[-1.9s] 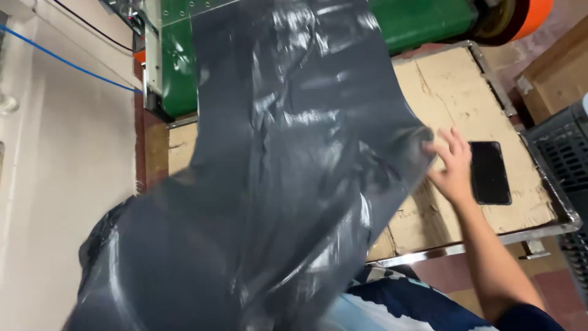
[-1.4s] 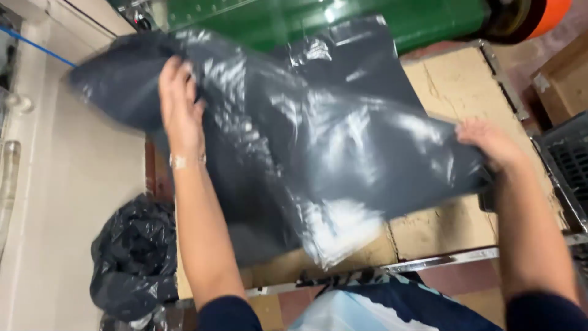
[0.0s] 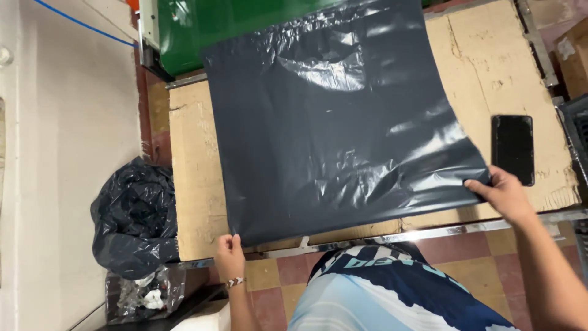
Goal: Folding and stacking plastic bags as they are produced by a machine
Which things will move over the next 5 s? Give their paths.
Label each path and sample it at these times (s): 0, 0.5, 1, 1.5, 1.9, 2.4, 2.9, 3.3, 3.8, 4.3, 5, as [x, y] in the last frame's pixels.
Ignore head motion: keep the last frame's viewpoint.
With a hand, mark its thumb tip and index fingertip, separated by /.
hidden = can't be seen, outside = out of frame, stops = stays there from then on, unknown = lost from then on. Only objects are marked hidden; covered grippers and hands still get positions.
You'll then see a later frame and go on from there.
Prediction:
stack of black plastic bags: [335, 124] [336, 132] [332, 129] [328, 127] [333, 134] [333, 145] [340, 153] [340, 149] [343, 142] [343, 139] [340, 166]
left hand: [236, 236]/[235, 242] [343, 227]/[335, 201] [321, 156]/[311, 134] [312, 109]/[306, 92] [269, 83]/[277, 80] [195, 110]/[219, 112] [245, 109]/[235, 91] [268, 132]/[253, 110] [272, 120]/[256, 99] [222, 110]/[221, 106] [249, 227]/[244, 221]
right hand: [467, 183]/[469, 179] [354, 231]/[346, 203] [341, 150]/[341, 125] [366, 56]/[380, 33] [396, 33]/[407, 18] [419, 80]/[415, 78] [392, 68]/[380, 54] [370, 103]/[373, 72] [374, 86]/[379, 59] unknown

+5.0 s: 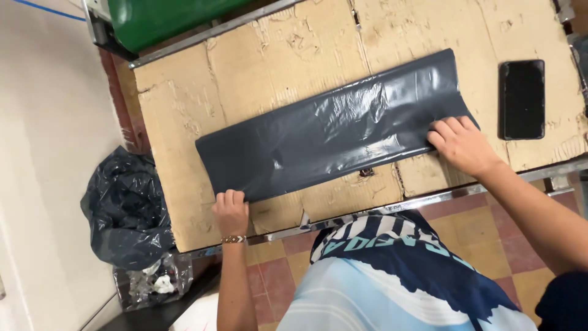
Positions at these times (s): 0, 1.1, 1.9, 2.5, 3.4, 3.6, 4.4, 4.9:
stack of black plastic bags: [335, 129] [335, 131] [360, 159] [384, 124] outside outside outside outside
left hand: [247, 204]/[241, 199] [294, 138]/[268, 114] [334, 152]/[336, 160] [329, 123]/[319, 132] outside outside outside outside
right hand: [438, 143]/[433, 135] [355, 108]/[372, 69] [323, 214]/[315, 200] [380, 180]/[376, 176] outside outside outside outside

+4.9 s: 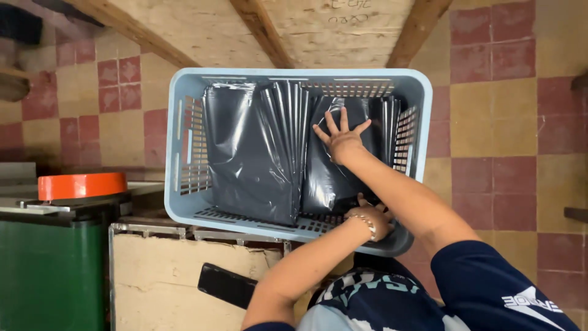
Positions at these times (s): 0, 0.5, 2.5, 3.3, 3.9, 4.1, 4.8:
stack of black plastic bags: [347, 154] [346, 166] hidden hidden hidden hidden hidden
left hand: [392, 226]/[393, 214] [362, 228]/[372, 213] outside outside outside outside outside
right hand: [335, 162]/[317, 129] [319, 162]/[317, 148] unknown

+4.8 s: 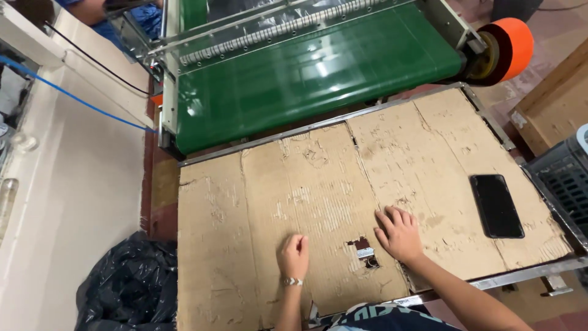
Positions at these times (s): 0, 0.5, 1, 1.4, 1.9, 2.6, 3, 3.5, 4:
stack of black plastic bags: [271, 14] [271, 14] [271, 14] [309, 121] [321, 206] [316, 150] [315, 157] [326, 198] [330, 206]
left hand: [304, 237]/[305, 239] [304, 155]/[307, 160] [272, 127]/[284, 132] [294, 188]/[294, 192] outside/[238, 320] [230, 236]/[212, 239] [224, 260]/[223, 265] [241, 312]/[235, 317] [272, 296]/[261, 291]
right hand: [376, 228]/[377, 211] [376, 230]/[379, 213] [377, 228]/[380, 215] [432, 193]/[435, 185] [468, 254]/[463, 261] [422, 179]/[429, 186] [447, 185]/[451, 186] [465, 259]/[462, 251] [442, 254]/[455, 235]

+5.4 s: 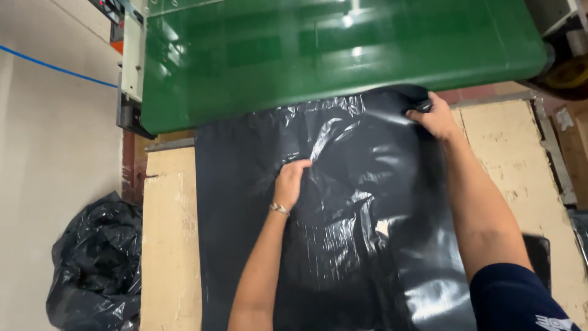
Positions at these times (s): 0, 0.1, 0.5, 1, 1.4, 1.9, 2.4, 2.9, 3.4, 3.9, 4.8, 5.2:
stack of black plastic bags: [331, 216] [329, 219] [333, 262] [339, 263] [341, 263] [347, 270] [344, 294] [341, 293] [345, 282] [346, 278] [364, 314] [398, 281]
left hand: [299, 163]/[311, 162] [271, 156]/[294, 155] [193, 202]/[198, 194] [205, 214]/[196, 201] [305, 207]/[289, 183] [211, 202]/[210, 200] [199, 319]/[202, 315] [265, 322]/[264, 302] [319, 271]/[310, 246] [265, 266]/[233, 243] [310, 252]/[320, 283] [322, 258]/[315, 261]
right hand: [406, 114]/[416, 100] [410, 125]/[412, 117] [451, 211]/[444, 205] [468, 219]/[445, 204] [330, 216]/[338, 181] [420, 173]/[429, 171] [458, 301]/[458, 305] outside/[377, 296] [332, 276]/[345, 243] [394, 255]/[422, 227] [366, 326]/[353, 318] [383, 324]/[376, 317]

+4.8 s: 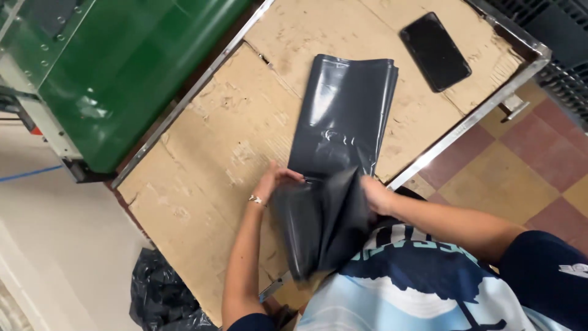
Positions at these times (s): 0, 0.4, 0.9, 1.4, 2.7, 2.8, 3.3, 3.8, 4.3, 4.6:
stack of black plastic bags: [335, 170] [342, 128] [351, 129] outside outside outside outside outside hidden hidden
left hand: [274, 161]/[300, 178] [291, 161]/[289, 167] [308, 112]/[297, 109] outside outside outside outside outside [339, 173]/[375, 153] [296, 203]/[315, 173]
right hand: [353, 183]/[345, 187] [361, 171]/[357, 171] [383, 152]/[379, 150] [574, 51]/[583, 32] outside outside outside outside [363, 180]/[368, 177] [301, 186]/[317, 188]

